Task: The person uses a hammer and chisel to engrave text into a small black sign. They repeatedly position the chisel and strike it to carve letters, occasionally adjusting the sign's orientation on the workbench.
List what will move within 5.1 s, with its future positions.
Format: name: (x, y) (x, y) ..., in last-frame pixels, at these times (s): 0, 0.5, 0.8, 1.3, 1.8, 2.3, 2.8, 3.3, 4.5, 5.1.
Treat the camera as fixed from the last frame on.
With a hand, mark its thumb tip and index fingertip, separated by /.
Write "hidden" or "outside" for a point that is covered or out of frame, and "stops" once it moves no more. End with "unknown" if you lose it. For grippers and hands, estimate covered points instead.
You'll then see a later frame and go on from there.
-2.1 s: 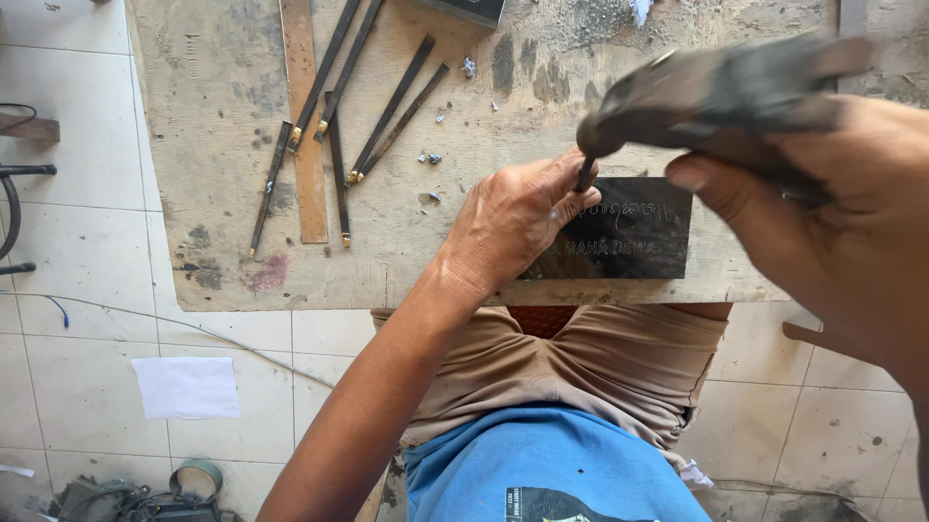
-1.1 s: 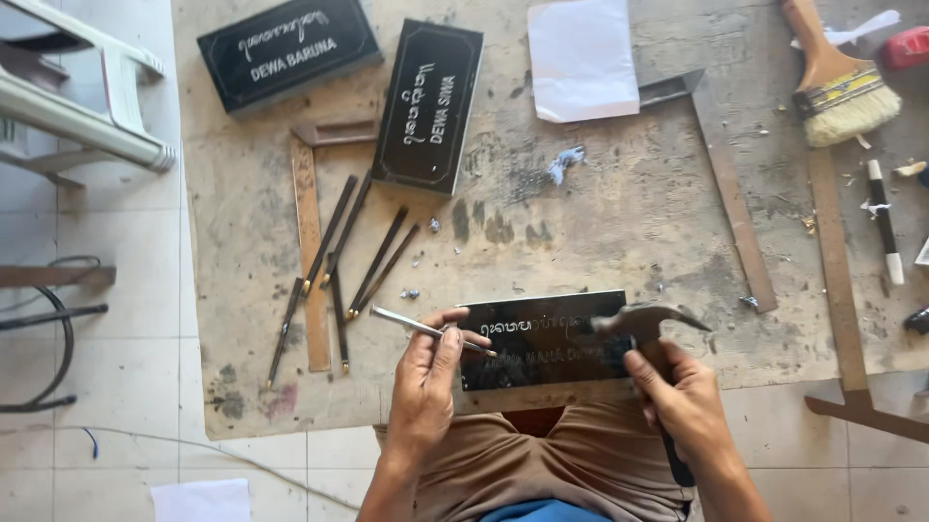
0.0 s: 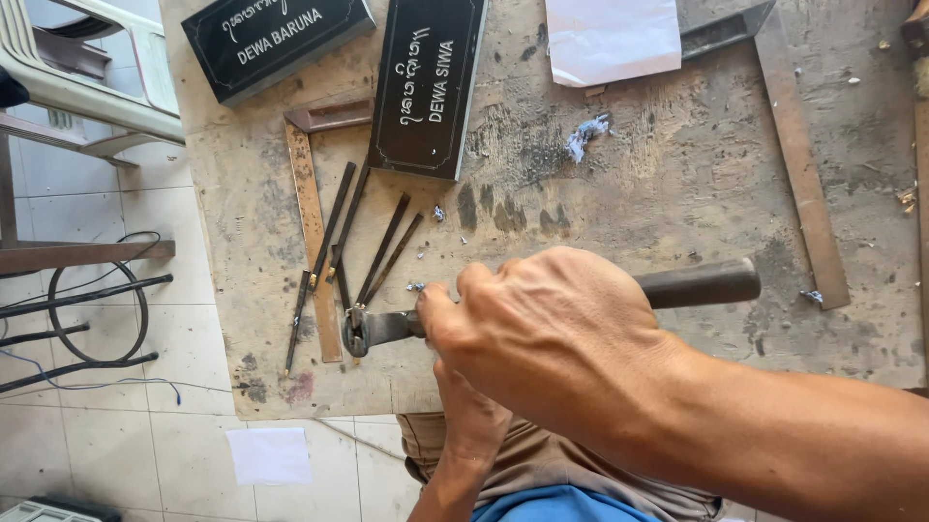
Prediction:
claw hammer: (537, 304) (507, 312) (512, 313) (503, 319) (544, 346) (508, 362) (595, 323) (753, 354) (796, 340) (784, 334)
thin steel chisel: hidden hidden hidden hidden hidden hidden (499, 335) (635, 397) (619, 331) (609, 324)
left hand: (505, 384)/(494, 378) (463, 371)/(457, 371) (471, 359)/(465, 361) (506, 365)/(499, 374) (495, 358)/(489, 384) (502, 343)/(480, 323) (514, 377)/(504, 347) (624, 388)/(622, 384) (625, 335)/(609, 348) (615, 324)/(596, 346)
right hand: (488, 301)/(481, 313) (477, 305)/(460, 331) (471, 312)/(453, 316) (463, 311)/(450, 328) (490, 347)/(487, 342) (456, 366)/(450, 344) (572, 362)/(578, 328) (726, 333)/(734, 347) (775, 330)/(771, 339) (754, 323)/(749, 343)

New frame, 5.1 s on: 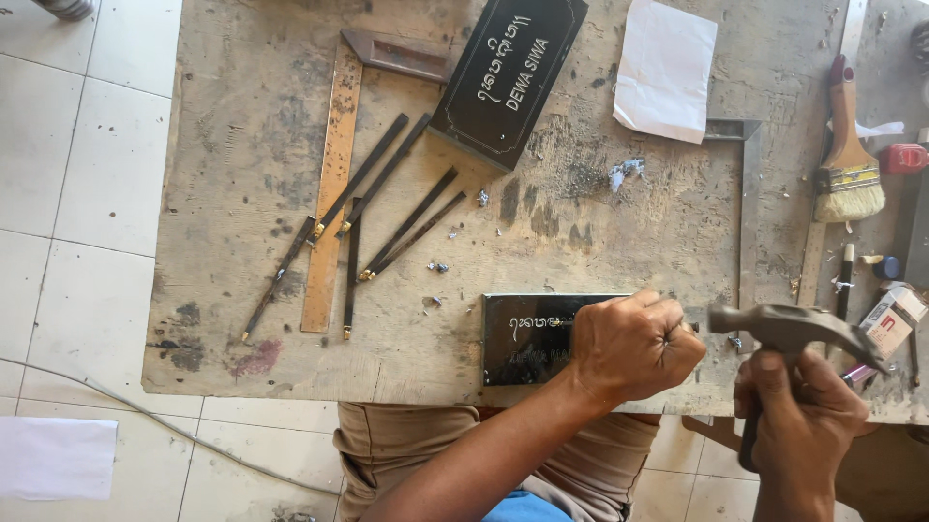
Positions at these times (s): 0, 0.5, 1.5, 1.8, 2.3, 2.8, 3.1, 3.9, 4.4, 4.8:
claw hammer: (784, 360) (783, 356) (684, 363) (720, 364) (747, 372) (725, 320) (732, 292) (744, 255) (756, 230) (756, 245)
thin steel chisel: (668, 329) (665, 323) (411, 285) (386, 271) (556, 325) (568, 304) (570, 288) (590, 266) (608, 270) (619, 270)
left hand: (675, 330)/(648, 348) (673, 325)/(652, 339) (432, 304)/(435, 290) (427, 280)/(427, 267) (583, 313)/(575, 309) (595, 312)/(582, 305) (597, 300)/(583, 303) (610, 303)/(589, 294) (613, 311)/(605, 290) (611, 312)/(601, 294)
right hand: (765, 348)/(749, 364) (764, 346)/(752, 349) (661, 365)/(666, 380) (694, 356)/(690, 341) (714, 391)/(707, 357) (684, 333)/(676, 312) (682, 293)/(686, 292) (691, 250)/(687, 229) (719, 255)/(717, 237) (728, 265)/(731, 255)

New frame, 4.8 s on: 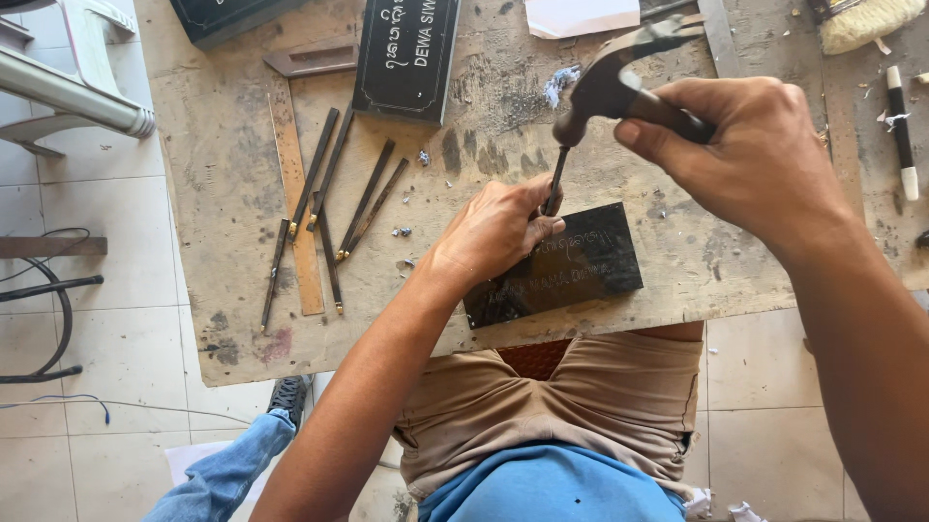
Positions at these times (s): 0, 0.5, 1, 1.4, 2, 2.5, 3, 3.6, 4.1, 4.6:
claw hammer: (646, 101) (706, 123) (744, 166) (669, 189) (559, 201) (568, 174) (579, 128) (647, 113) (711, 139) (658, 307)
thin steel chisel: (556, 181) (582, 188) (606, 203) (496, 222) (490, 232) (503, 216) (520, 196) (566, 187) (558, 153) (475, 247)
left hand: (562, 225)/(545, 210) (567, 232)/(554, 215) (568, 232)/(567, 227) (532, 232)/(513, 222) (522, 238)/(508, 232) (532, 236)/(518, 223) (540, 233)/(538, 219) (556, 232)/(565, 218) (542, 201)/(548, 192) (483, 264)/(462, 283)
right hand: (619, 133)/(634, 123) (671, 148)/(680, 138) (706, 185)/(714, 177) (644, 219)/(653, 186) (501, 227)/(531, 193) (503, 196)/(513, 146) (522, 145)/(548, 107) (620, 134)/(635, 126) (678, 158)/(686, 152) (627, 298)/(630, 306)

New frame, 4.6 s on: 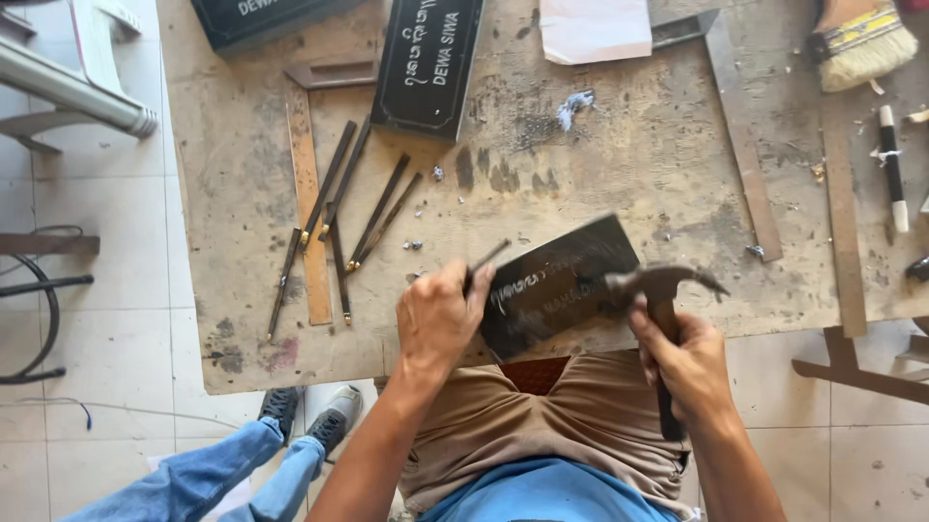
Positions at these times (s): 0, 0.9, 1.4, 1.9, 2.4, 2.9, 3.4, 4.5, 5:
claw hammer: (662, 326) (640, 232) (614, 161) (655, 142) (698, 171) (709, 181) (682, 205) (589, 203) (666, 163)
thin steel chisel: (485, 261) (519, 251) (531, 237) (560, 231) (589, 229) (598, 234) (515, 253) (528, 251) (572, 234)
left hand: (492, 278)/(470, 296) (556, 264)/(541, 267) (559, 263)/(544, 253) (575, 269)/(560, 258) (580, 273)/(564, 252) (578, 276)/(566, 253) (555, 267)/(539, 259) (553, 281)/(541, 269) (570, 278)/(566, 265)
right hand: (632, 316)/(635, 324) (590, 244)/(587, 202) (552, 175)/(568, 162) (616, 171)/(632, 162) (663, 185)/(676, 178) (684, 193)/(694, 179) (667, 228)/(673, 213) (533, 209)/(539, 179) (631, 175)/(647, 166)

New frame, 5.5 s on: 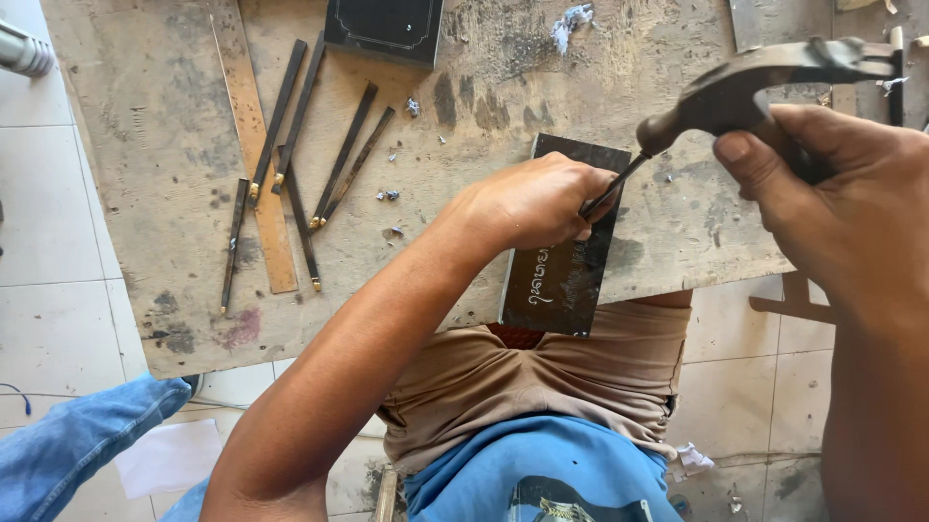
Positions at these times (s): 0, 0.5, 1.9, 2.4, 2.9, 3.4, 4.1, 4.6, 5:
claw hammer: (762, 123) (798, 221) (779, 168) (739, 101) (666, 80) (599, 123) (801, 266) (799, 233) (804, 167)
thin steel chisel: (610, 188) (640, 206) (619, 193) (590, 177) (556, 177) (526, 200) (649, 233) (640, 223) (634, 196)
left hand: (579, 237)/(584, 221) (608, 223)/(602, 231) (577, 233)/(585, 214) (574, 228)/(564, 202) (564, 226)/(542, 209) (551, 224)/(531, 214) (633, 217)/(586, 257) (574, 230)/(604, 225) (592, 228)/(591, 217)
right hand: (727, 132)/(740, 118) (780, 210)/(764, 222) (740, 172)/(749, 159) (699, 115)/(708, 103) (624, 111)/(637, 86) (554, 135)/(570, 97) (789, 259)/(768, 288) (774, 227)/(767, 230) (764, 179)/(765, 164)

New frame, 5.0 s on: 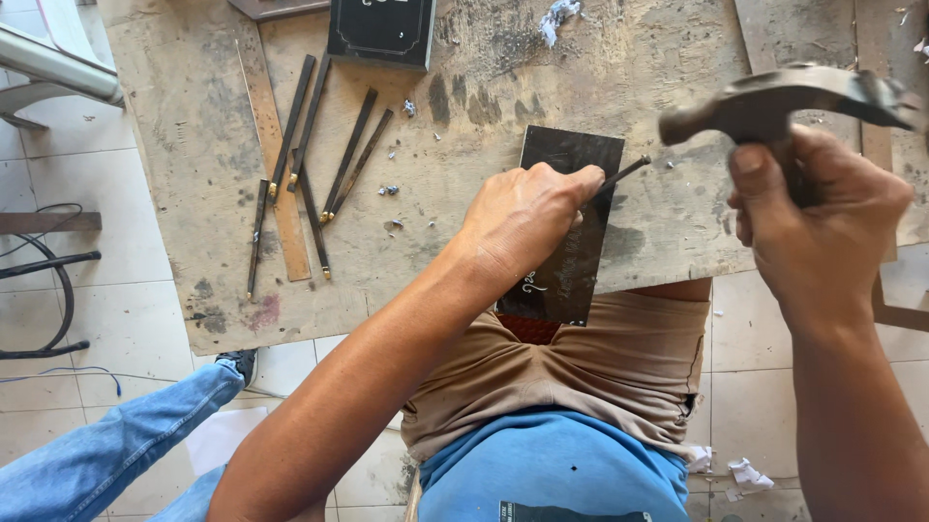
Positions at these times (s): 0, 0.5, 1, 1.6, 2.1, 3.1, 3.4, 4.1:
claw hammer: (772, 138) (701, 98) (612, 71) (585, 100) (564, 133) (599, 95) (632, 48) (726, 92)
thin steel chisel: (613, 180) (579, 170) (541, 168) (513, 181) (482, 207) (517, 176) (548, 165) (600, 167)
left hand: (572, 213)/(572, 202) (564, 213)/(547, 190) (550, 207)/(530, 177) (529, 201)/(514, 194) (524, 210)/(505, 214) (547, 202)/(529, 193) (563, 206)/(536, 191) (582, 214)/(563, 190)
right hand: (730, 153)/(735, 138) (668, 106)/(686, 90) (585, 91)/(607, 74) (521, 106)/(543, 79) (480, 145)/(504, 120) (522, 104)/(536, 73) (592, 79)/(611, 64) (690, 105)/(704, 98)

